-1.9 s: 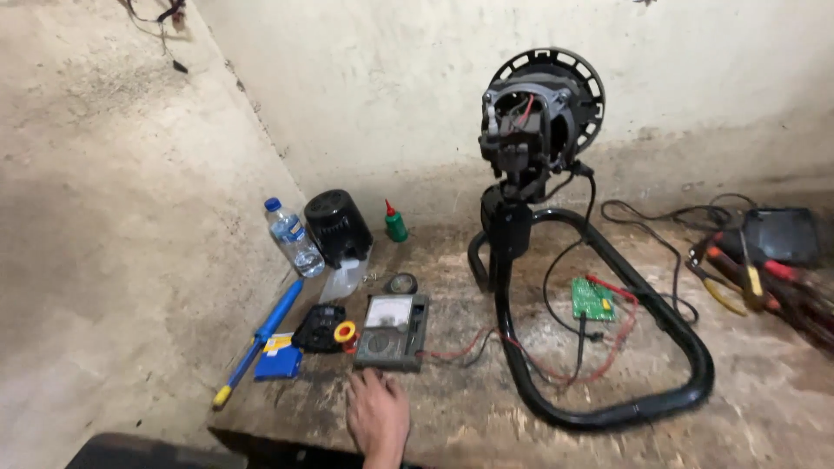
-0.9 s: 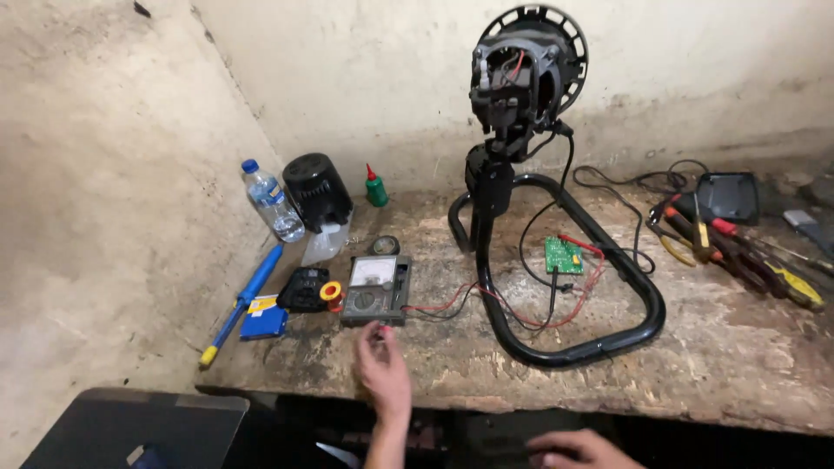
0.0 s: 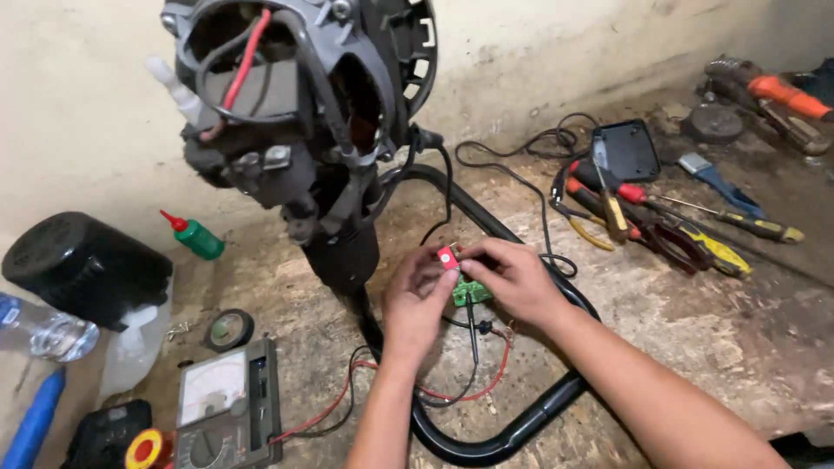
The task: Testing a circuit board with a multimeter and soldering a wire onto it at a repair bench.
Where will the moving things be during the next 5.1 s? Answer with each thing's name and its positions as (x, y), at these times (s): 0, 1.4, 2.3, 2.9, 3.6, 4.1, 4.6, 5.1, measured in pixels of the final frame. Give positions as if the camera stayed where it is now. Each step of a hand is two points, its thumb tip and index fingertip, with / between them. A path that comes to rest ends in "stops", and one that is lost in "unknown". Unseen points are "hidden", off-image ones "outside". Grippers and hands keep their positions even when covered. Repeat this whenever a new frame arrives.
green circuit board: (470, 289) (470, 289) (470, 289) (470, 289) (470, 289) (465, 275) (468, 265) (469, 261)
small red capacitor: (447, 258) (430, 258) (439, 259) (454, 262) (472, 246) (465, 256) (497, 222) (489, 229)
left hand: (454, 273)/(438, 243) (428, 258)/(430, 250) (441, 261)/(436, 252) (451, 272)/(439, 257) (450, 318)/(440, 294) (450, 305)/(448, 280) (446, 271)/(444, 260) (447, 273)/(445, 257)
right hand: (463, 264)/(459, 258) (461, 274)/(449, 242) (468, 264)/(459, 253) (458, 268)/(442, 249) (478, 245)/(475, 230) (472, 259)/(459, 245) (496, 228)/(498, 212) (489, 236)/(489, 216)

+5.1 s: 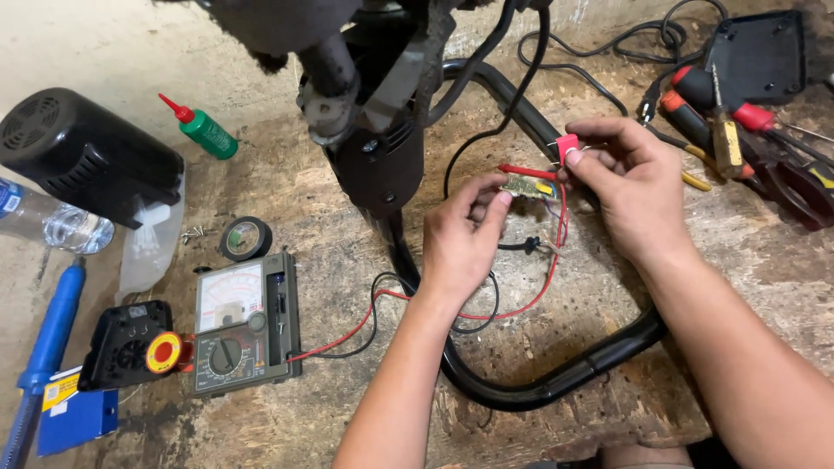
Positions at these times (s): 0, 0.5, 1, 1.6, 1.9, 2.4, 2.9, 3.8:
green circuit board: (529, 188) (516, 176) (519, 170) (520, 171) (523, 171) (524, 174) (514, 189) (508, 192)
small red capacitor: (568, 147) (537, 173) (523, 193) (520, 197) (520, 200) (520, 203) (516, 217) (508, 219)
left hand: (502, 201)/(502, 180) (488, 199)/(491, 188) (485, 200)/(478, 182) (487, 201)/(476, 182) (492, 198)/(482, 182) (493, 202)/(489, 184) (499, 227)/(504, 219) (498, 219)/(509, 207)
right hand: (567, 157)/(571, 130) (537, 179)/(534, 156) (529, 195)/(521, 181) (524, 202)/(518, 189) (526, 207)/(520, 193) (524, 209)/(521, 196) (519, 226)/(520, 209) (522, 234)/(512, 225)

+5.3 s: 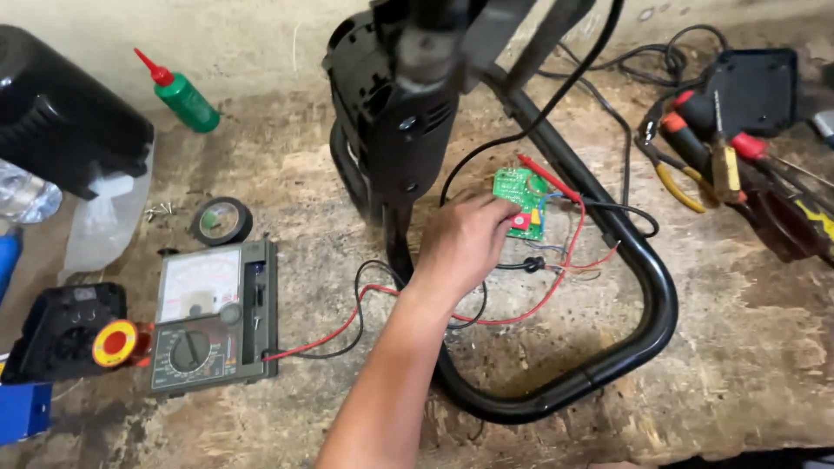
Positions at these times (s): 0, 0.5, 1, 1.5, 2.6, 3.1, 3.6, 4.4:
orange-handled soldering iron: hidden (782, 155) (714, 337) (594, 329) (576, 326) (575, 326) (599, 334) (594, 334)

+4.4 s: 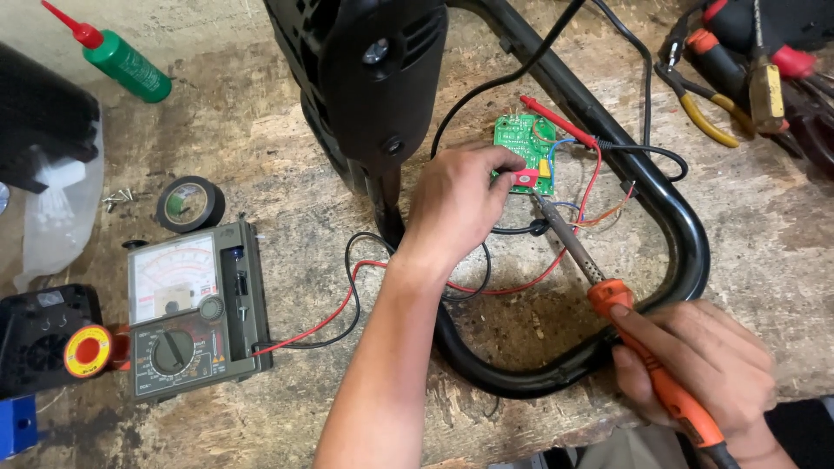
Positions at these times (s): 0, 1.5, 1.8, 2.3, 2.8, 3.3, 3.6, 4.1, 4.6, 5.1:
small red capacitor: (524, 177) (523, 180) (521, 178) (548, 178) (528, 190) stops
orange-handled soldering iron: (616, 304) (626, 344) (682, 351) (689, 347) (664, 343) (629, 346) (612, 317) (593, 304) stops
left hand: (513, 179)/(519, 164) (514, 180)/(519, 168) (499, 184)/(518, 156) (521, 205)/(513, 174) (520, 215)/(506, 174) (525, 191)/(521, 182) stops
right hand: (621, 344)/(616, 312) (623, 377)/(628, 353) (671, 395)/(713, 362) (716, 381)/(737, 358) (683, 389)/(708, 364) (646, 379)/(655, 362) (617, 343)/(633, 334) (590, 321)/(604, 312) stops

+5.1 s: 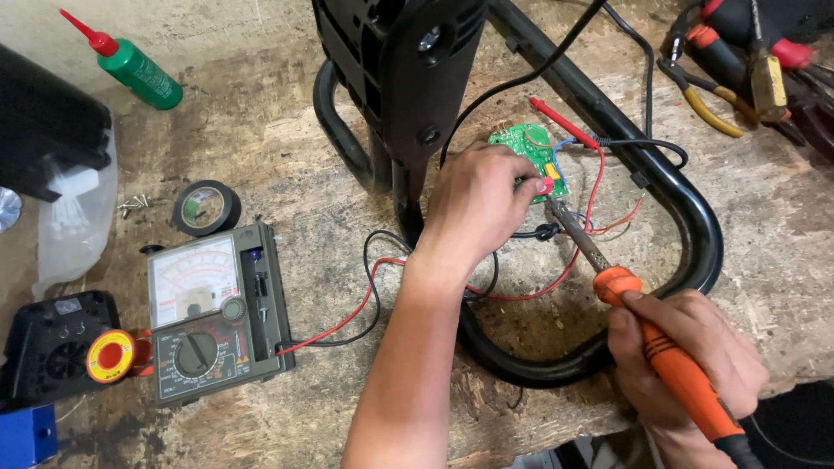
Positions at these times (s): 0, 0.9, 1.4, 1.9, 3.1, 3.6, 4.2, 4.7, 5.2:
left hand: (539, 185)/(534, 171) (542, 186)/(536, 175) (540, 186)/(534, 173) (541, 189)/(535, 174) (534, 184)/(548, 175) (536, 186)/(549, 176) (540, 190)/(547, 181) (535, 193)/(548, 182) (501, 211)/(543, 170)
right hand: (623, 305)/(630, 297) (623, 307)/(634, 299) (611, 313)/(620, 303) (605, 316)/(617, 302) (627, 324)/(633, 314) (616, 315)/(626, 306) (619, 312)/(629, 304) (617, 308)/(624, 301) (615, 309)/(619, 300)

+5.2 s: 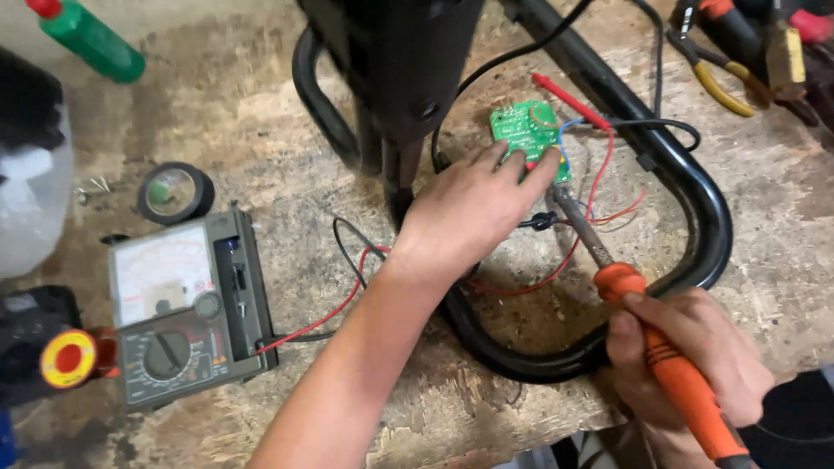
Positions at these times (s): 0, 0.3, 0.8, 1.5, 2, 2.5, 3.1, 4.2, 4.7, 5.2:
small red capacitor: (532, 165) (531, 164) (531, 167) (531, 166) hidden hidden hidden hidden (550, 173) (544, 172)
orange-handled soldering iron: (623, 287) (611, 289) (612, 290) (614, 288) (616, 291) (618, 288) (617, 288) (617, 291) (620, 293) (626, 304)
left hand: (499, 197)/(546, 152) (500, 197)/(542, 152) (502, 192)/(543, 154) (507, 190)/(541, 158) (526, 183)/(535, 175) (524, 174)/(536, 176) (520, 180)/(543, 176) (510, 189)/(535, 180) (521, 181)/(528, 180) (525, 172)/(526, 172)
right hand: (627, 306)/(630, 296) (620, 309)/(635, 306) (621, 306)/(627, 301) (624, 302)/(636, 307) (627, 305)/(637, 308) (628, 303)/(643, 307) (629, 303)/(643, 308) (629, 308)/(641, 311) (637, 313)/(642, 311) (649, 329)/(651, 322)

